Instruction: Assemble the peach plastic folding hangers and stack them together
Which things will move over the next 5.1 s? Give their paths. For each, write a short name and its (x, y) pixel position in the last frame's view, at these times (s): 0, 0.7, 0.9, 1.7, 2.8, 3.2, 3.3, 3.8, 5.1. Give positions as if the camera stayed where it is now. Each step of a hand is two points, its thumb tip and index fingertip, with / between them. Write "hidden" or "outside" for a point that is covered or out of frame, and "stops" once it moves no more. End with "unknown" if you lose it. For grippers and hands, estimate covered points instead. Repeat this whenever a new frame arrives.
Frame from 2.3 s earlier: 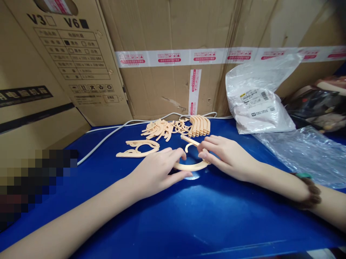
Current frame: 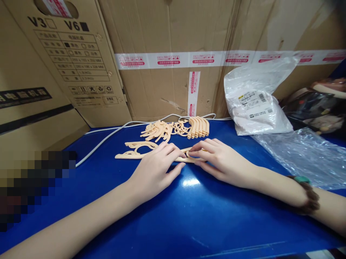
peach folding hanger body with hook: (190, 155) (189, 155) (189, 154) (193, 153) (202, 147) (196, 142) (194, 142) (195, 147) (195, 146)
small peach hanger end piece: hidden hidden hidden (157, 125) (159, 116) (166, 139) (164, 143) (166, 150) (169, 159)
left hand: (183, 164)/(185, 161) (152, 127)/(150, 129) (156, 124)/(151, 128) (166, 123)/(157, 125) (164, 106)/(161, 113) (171, 135)/(171, 147) (171, 142)/(168, 152) (171, 151)/(162, 158) (177, 164)/(166, 166)
right hand: (197, 163)/(188, 157) (196, 163)/(191, 159) (195, 163)/(191, 160) (198, 161)/(196, 163) (203, 168)/(198, 165) (187, 157)/(189, 159) (186, 157)/(187, 158) (188, 162)/(189, 163) (185, 162)/(180, 157)

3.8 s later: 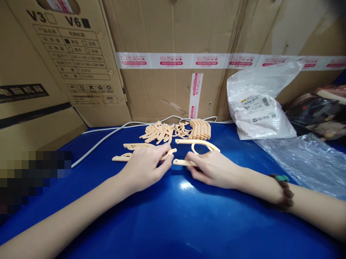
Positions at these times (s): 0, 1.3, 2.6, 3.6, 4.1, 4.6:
small peach hanger end piece: (167, 154) (170, 163) (170, 166) stops
left hand: (172, 155)/(162, 163) (178, 169)/(167, 171) (177, 166)/(167, 168) (173, 167)/(165, 171) (173, 166)/(165, 171) (176, 171)/(167, 175)
right hand: (190, 168)/(191, 169) (187, 167)/(182, 162) (187, 169)/(183, 164) (186, 171)/(183, 167) (186, 168)/(185, 166) (186, 172)/(188, 172)

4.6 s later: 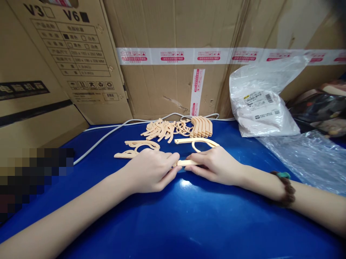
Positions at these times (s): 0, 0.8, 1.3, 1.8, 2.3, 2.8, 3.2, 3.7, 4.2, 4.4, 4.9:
peach folding hanger body with hook: (198, 150) (199, 149) (198, 149) (197, 150) (197, 150) (192, 145) (189, 145) (192, 153) (194, 150) stops
small peach hanger end piece: (172, 165) (174, 163) (171, 164) (170, 167) (169, 168) (165, 164) (165, 166) (158, 155) (151, 146) (154, 145) (161, 149)
left hand: (178, 168)/(169, 171) (176, 165)/(170, 168) (176, 162)/(168, 166) (181, 166)/(168, 169) (178, 167)/(168, 171) (174, 163)/(164, 167) (173, 163)/(165, 168) (177, 169)/(169, 172) (165, 164)/(176, 163) (162, 161)/(176, 161) (170, 154)/(174, 148)
right hand: (188, 168)/(190, 168) (187, 165)/(191, 165) (189, 165)/(186, 162) (189, 168)/(182, 161) (189, 167)/(184, 164) (194, 160)/(187, 152) (210, 136)/(210, 147) (197, 146)/(196, 150) (200, 146)/(197, 147) (201, 145)/(195, 144) (202, 146)/(197, 145)

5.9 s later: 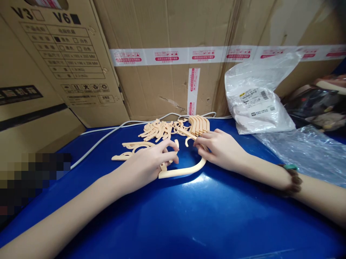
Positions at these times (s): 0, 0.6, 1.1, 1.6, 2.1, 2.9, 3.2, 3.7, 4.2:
peach folding hanger body with hook: (192, 153) (192, 154) (193, 154) (193, 154) (193, 154) (188, 156) (186, 162) (184, 171) (176, 176)
small peach hanger end piece: (172, 155) (174, 158) (176, 159) (178, 158) (183, 162) (174, 156) (173, 156) (177, 157) (179, 157)
left hand: (161, 161)/(174, 164) (155, 159)/(179, 160) (175, 170)/(183, 164) (179, 177)/(182, 167) (176, 173)/(184, 167) (163, 159)/(177, 153) (164, 156)/(173, 153) (177, 162)/(175, 158) (174, 165)/(176, 161)
right hand: (199, 147)/(197, 149) (198, 148)/(197, 149) (198, 148)/(196, 149) (197, 148)/(197, 150) (197, 148)/(198, 151) (194, 158)/(194, 158) (187, 172)/(196, 166) (187, 206)/(197, 178) (185, 205)/(184, 190)

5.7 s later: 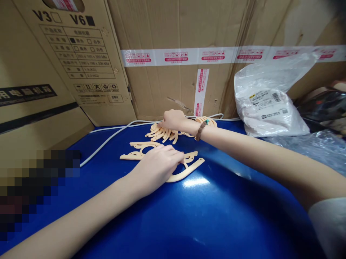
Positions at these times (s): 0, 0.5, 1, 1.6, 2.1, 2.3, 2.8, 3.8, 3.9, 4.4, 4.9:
peach folding hanger body with hook: (180, 168) (181, 167) (180, 167) (180, 175) (185, 176) (185, 176) (187, 163) (189, 162) (189, 162) stops
small peach hanger end piece: hidden (165, 116) (202, 132) (214, 158) (216, 153) (215, 155) (216, 161) (221, 164) (221, 164) (221, 167) (221, 170)
left hand: (179, 160)/(181, 166) (180, 160)/(181, 165) (176, 161)/(180, 165) (177, 158)/(181, 164) (203, 198)/(200, 182) (202, 199)/(196, 189) (202, 171)/(193, 177) (201, 172)/(199, 178) (202, 172)/(200, 178) (202, 173)/(206, 173) (202, 174)/(206, 178)
right hand: (160, 125)/(164, 120) (162, 113)/(167, 115) (203, 135)/(205, 140) (218, 162)/(214, 166) (216, 155)/(212, 164) (215, 158)/(210, 165) (214, 161)/(218, 173) (213, 167)/(203, 171) (214, 167)/(203, 170) (216, 170)/(205, 165) (216, 172)/(207, 167)

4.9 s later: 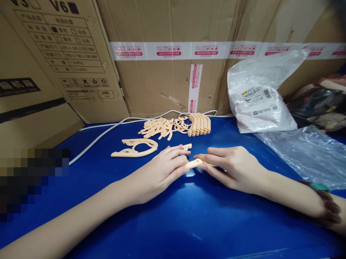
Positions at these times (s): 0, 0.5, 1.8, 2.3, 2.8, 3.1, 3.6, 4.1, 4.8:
peach folding hanger body with hook: (178, 160) (179, 160) (179, 161) (180, 162) (181, 163) (180, 168) (181, 171) (183, 168) (182, 167)
small peach hanger end piece: (208, 164) (211, 165) (212, 168) (213, 170) (214, 173) (218, 183) (219, 182) (217, 173) (199, 169)
left hand: (189, 169)/(194, 172) (188, 170)/(193, 174) (189, 173)/(190, 179) (190, 173)/(190, 180) (192, 176)/(188, 182) (189, 171)/(187, 173) (181, 164)/(187, 158) (182, 161)/(187, 155) (182, 159)/(186, 155)
right hand: (203, 166)/(196, 162) (202, 167)/(209, 171) (200, 170)/(214, 175) (200, 172)/(216, 177) (201, 175)/(217, 180) (202, 188)/(222, 188) (205, 211)/(215, 187) (204, 195)/(198, 169) (202, 190)/(195, 174)

